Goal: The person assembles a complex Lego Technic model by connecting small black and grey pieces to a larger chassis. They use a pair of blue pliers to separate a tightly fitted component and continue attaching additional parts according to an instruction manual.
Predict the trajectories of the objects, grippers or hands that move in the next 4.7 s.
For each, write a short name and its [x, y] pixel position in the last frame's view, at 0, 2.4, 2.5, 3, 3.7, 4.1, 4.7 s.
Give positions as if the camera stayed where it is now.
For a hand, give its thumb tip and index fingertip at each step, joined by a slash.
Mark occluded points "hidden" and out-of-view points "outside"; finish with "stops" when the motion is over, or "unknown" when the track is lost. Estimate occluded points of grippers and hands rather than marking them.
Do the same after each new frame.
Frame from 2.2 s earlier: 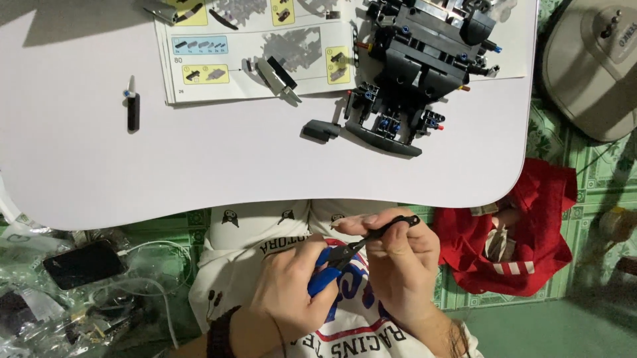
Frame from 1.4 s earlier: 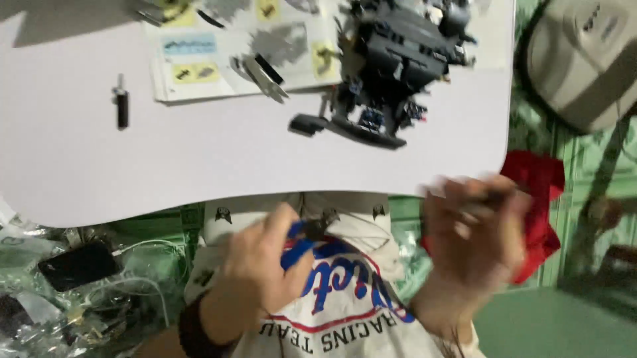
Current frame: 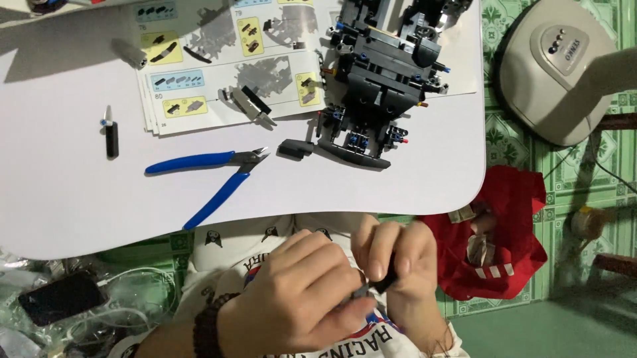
small black Lego piece with grey axle: [380, 281] hidden hidden hidden hidden [392, 262] [375, 275]
left hand: [370, 297]/[359, 289] [352, 344]/[365, 340] [353, 345]/[363, 342] [377, 353]/[391, 352] [442, 264]/[444, 260] [367, 278]/[383, 253] [368, 285]/[373, 273]

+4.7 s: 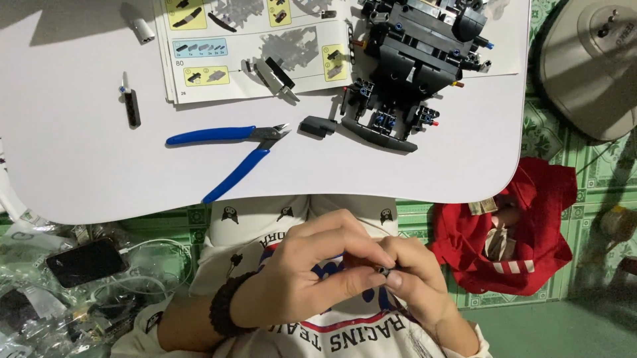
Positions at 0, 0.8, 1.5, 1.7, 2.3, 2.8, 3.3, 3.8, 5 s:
blue-handled pliers: [242, 147] [242, 147] [246, 162] [256, 198] [323, 271] [325, 269] [334, 279] [239, 165] [230, 172]
small black Lego piece with grey axle: [384, 270] [372, 274] [387, 249] [390, 252] [384, 272] [379, 266] [365, 228] [366, 213] [372, 222]
left hand: [376, 279]/[382, 267] [369, 282]/[354, 283] [258, 172]/[232, 141] [266, 197]/[258, 171] [332, 298]/[333, 237] [331, 299]/[330, 242] [334, 269]/[348, 299] [266, 161]/[229, 140] unknown
right hand: [389, 282]/[381, 282] [377, 278]/[383, 281] [388, 249]/[394, 264] [391, 252]/[396, 266] [387, 277]/[383, 284] [376, 272]/[363, 263] [364, 248]/[356, 214] [373, 225]/[371, 214] [380, 244]/[373, 193]

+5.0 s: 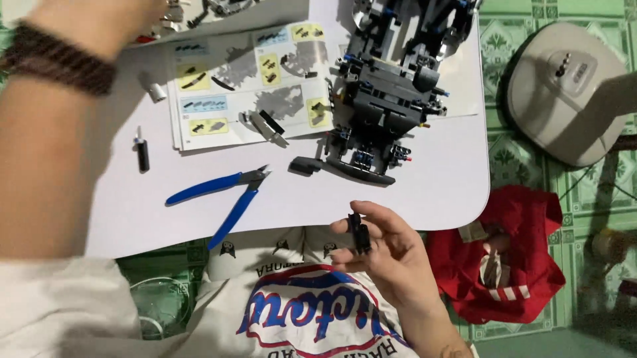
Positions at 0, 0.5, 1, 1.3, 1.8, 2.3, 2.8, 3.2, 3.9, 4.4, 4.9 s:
small black Lego piece with grey axle: [358, 232] [363, 277] [359, 244] [372, 226] [364, 231] [361, 233] [362, 236] stops
long black tweezers: hidden [336, 283] [328, 276] [328, 284] [341, 260] [340, 253] [343, 254] [345, 253] [348, 267] stops
right hand: [366, 251]/[358, 205] [341, 268]/[352, 253] [369, 251]/[357, 228] [376, 230]/[372, 203] [376, 222]/[359, 218] [373, 225]/[356, 217] [374, 226]/[360, 226] [374, 232]/[361, 226] [382, 229]/[368, 217] [382, 228]/[368, 222] [381, 234]/[368, 229]

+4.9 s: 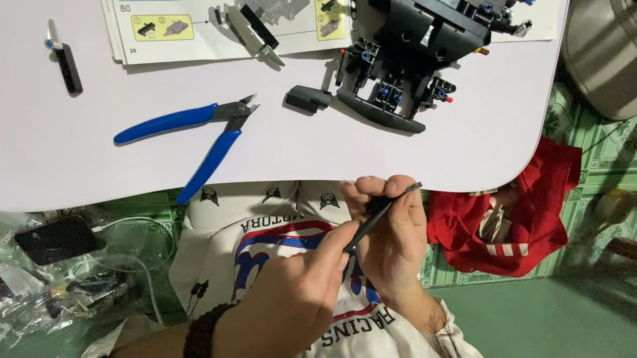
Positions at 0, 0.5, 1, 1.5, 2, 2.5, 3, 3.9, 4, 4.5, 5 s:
small black Lego piece with grey axle: [382, 204] [388, 212] [381, 212] [372, 207] [367, 207] [365, 207] [367, 209] [382, 214] [380, 213] [393, 207] [371, 241]
long black tweezers: [361, 233] [373, 233] [367, 234] [355, 236] [353, 236] [353, 228] [356, 230] [367, 237] [365, 234] [200, 121] [181, 79]
left hand: [340, 263]/[346, 219] [343, 262]/[356, 220] [340, 267]/[354, 220] [341, 273]/[335, 224] [325, 283]/[334, 223] [326, 274]/[334, 213] [333, 272]/[339, 216] [346, 267]/[349, 227] [350, 261]/[348, 226] [177, 156]/[182, 119] [140, 100]/[164, 62]
right hand: [405, 197]/[389, 190] [412, 203]/[394, 202] [403, 201]/[386, 202] [394, 202]/[372, 191] [388, 202]/[365, 187] [386, 202]/[362, 187] [390, 202]/[363, 193] [401, 209]/[379, 210] [400, 207]/[376, 209] [393, 218]/[370, 175] [386, 245]/[347, 221]

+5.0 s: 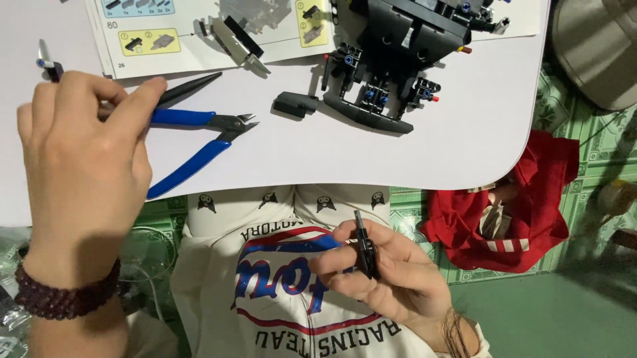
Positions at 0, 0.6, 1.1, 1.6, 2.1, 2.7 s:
blue-handled pliers: [196, 133] [196, 133] [196, 133] [196, 133] [208, 133] [292, 256]
small black Lego piece with grey axle: [365, 251] [356, 260] [350, 257] [341, 254] [352, 232] [353, 238]
long black tweezers: [171, 95] [179, 90] [172, 109] [169, 137] [147, 80] [147, 80]
left hand: [131, 119]/[153, 80] [145, 98]/[163, 76] [176, 152]/[151, 101] [181, 161]/[174, 118] [236, 157]/[201, 101] [296, 278]/[295, 217]
right hand: [380, 254]/[341, 231] [373, 258]/[328, 243] [366, 257]/[322, 238] [356, 258]/[320, 233] [356, 232]/[328, 220] [350, 246]/[333, 239]

